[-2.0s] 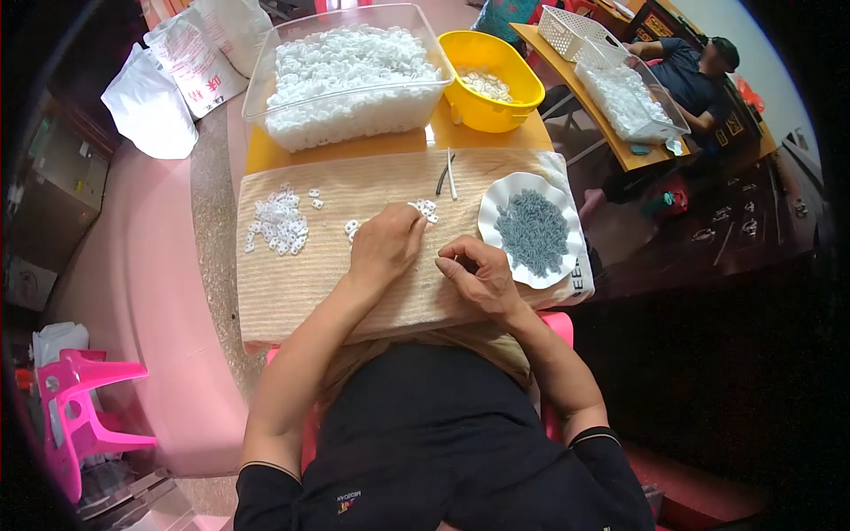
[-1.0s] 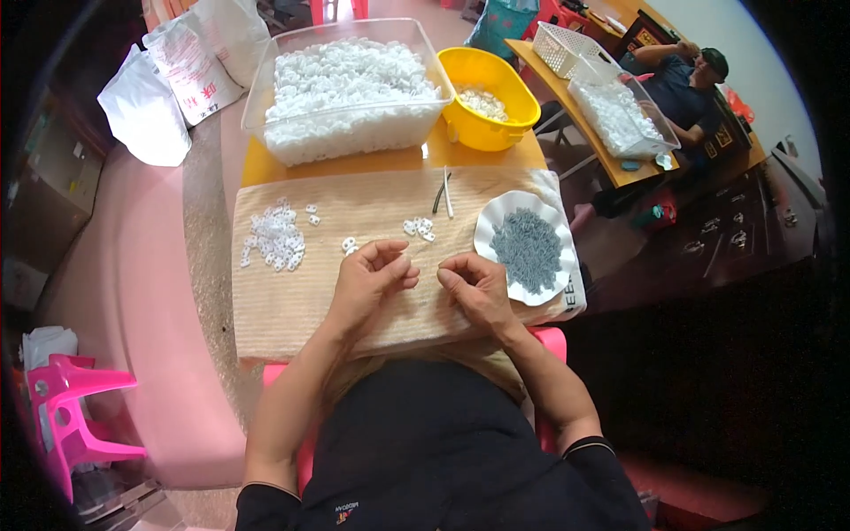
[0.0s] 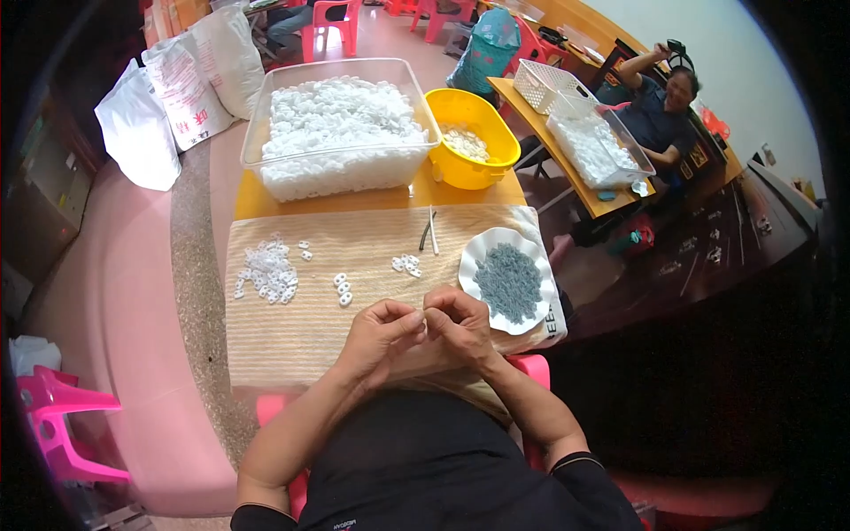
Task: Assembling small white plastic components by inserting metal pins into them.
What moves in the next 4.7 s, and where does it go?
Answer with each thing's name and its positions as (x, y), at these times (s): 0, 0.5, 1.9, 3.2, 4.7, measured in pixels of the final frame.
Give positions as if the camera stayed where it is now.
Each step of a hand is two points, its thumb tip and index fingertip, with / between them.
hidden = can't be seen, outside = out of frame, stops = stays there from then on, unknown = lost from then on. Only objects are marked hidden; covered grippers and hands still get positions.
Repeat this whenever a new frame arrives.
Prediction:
small white plastic shell: (422, 315) (424, 314) (416, 309) (417, 309) (391, 287)
left hand: (416, 314)/(414, 315) (418, 318)/(422, 312) (413, 311)/(413, 304) (414, 314)/(414, 307) (388, 291)/(388, 286)

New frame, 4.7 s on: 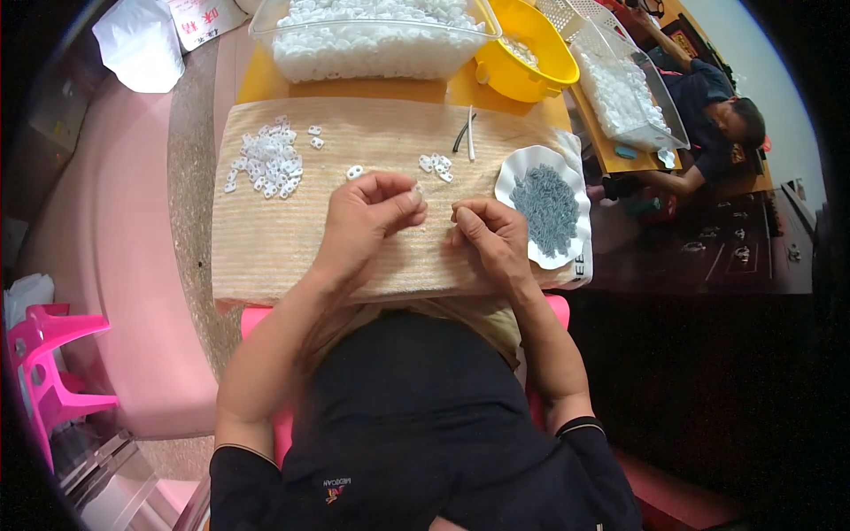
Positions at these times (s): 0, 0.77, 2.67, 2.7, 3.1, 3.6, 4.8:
small white plastic shell: (418, 189) (340, 132) (397, 174) (398, 174) (406, 185) (414, 194) (416, 198)
white two-hole plastic cover: (358, 196) (358, 196) (414, 197) (414, 197) (432, 187) (431, 191) (427, 197)
left hand: (415, 193)/(414, 187) (333, 142)/(331, 132) (390, 181)/(387, 172) (391, 182)/(388, 173) (401, 188)/(397, 181) (408, 196)/(406, 189) (413, 199)/(414, 194)
right hand: (460, 212)/(452, 214) (426, 236)/(422, 223) (414, 209)/(407, 188) (415, 208)/(408, 187) (432, 199)/(427, 180) (433, 205)/(428, 184) (428, 212)/(424, 187)

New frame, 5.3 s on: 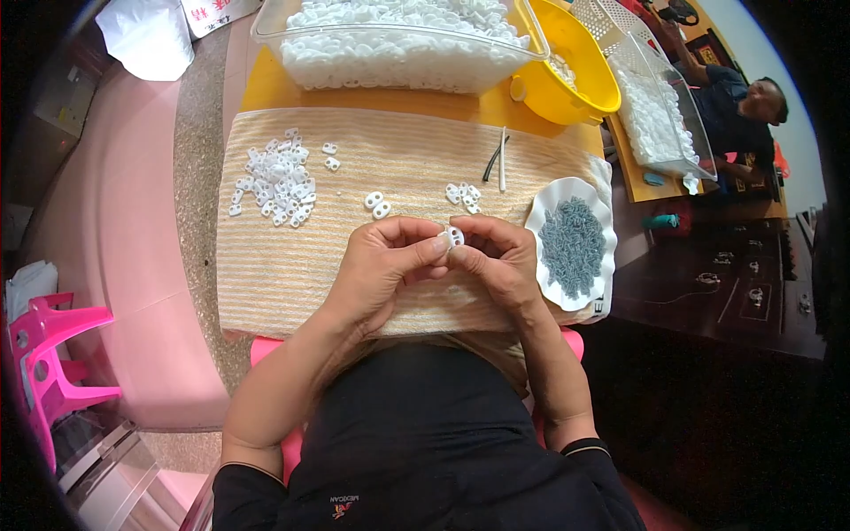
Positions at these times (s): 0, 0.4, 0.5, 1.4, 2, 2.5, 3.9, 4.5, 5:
small white plastic shell: (446, 236) (448, 237) (450, 238) (456, 248) (457, 244) (586, 107) hidden hidden hidden
white two-hole plastic cover: (456, 236) (456, 240) (457, 240) (459, 248) (459, 244) (586, 107) hidden hidden hidden
left hand: (440, 240)/(442, 232) (441, 241)/(444, 235) (440, 240)/(444, 235) (450, 249)/(439, 252) (448, 246)/(443, 251) (438, 229)/(443, 231) (349, 165)/(347, 166) (403, 217)/(401, 205) (450, 208)/(446, 196)
right hand: (454, 253)/(451, 223) (454, 255)/(449, 224) (456, 256)/(450, 225) (457, 270)/(451, 237) (459, 261)/(455, 235) (577, 117)/(577, 105) (466, 297)/(463, 293) (475, 291)/(474, 282) (470, 286)/(475, 282)

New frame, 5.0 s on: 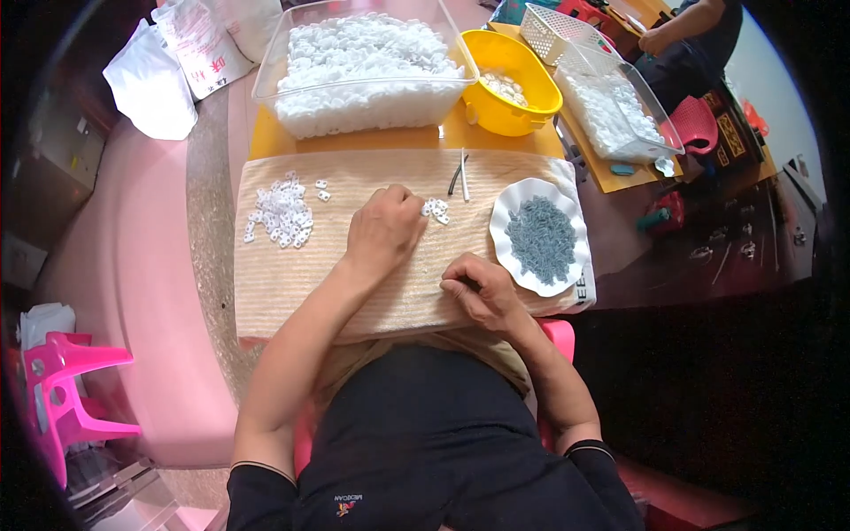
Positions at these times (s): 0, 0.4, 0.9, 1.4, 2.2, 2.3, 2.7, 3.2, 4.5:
small white plastic shell: hidden hidden hidden (423, 231) (450, 262) stops
left hand: (422, 220)/(418, 211) (427, 215)/(419, 213) (419, 216)/(415, 221) (419, 231)/(422, 223) (440, 263)/(444, 256) (445, 267)/(448, 261) (452, 273)/(454, 269) (451, 273)/(451, 271) (443, 265)/(448, 258)
right hand: (448, 283)/(452, 279) (448, 282)/(451, 280) (451, 279)/(453, 278) (452, 279)/(453, 278) (462, 264)/(461, 264) (463, 264)/(461, 264) (465, 265)/(463, 267) (462, 269)/(460, 273) (463, 266)/(458, 264)

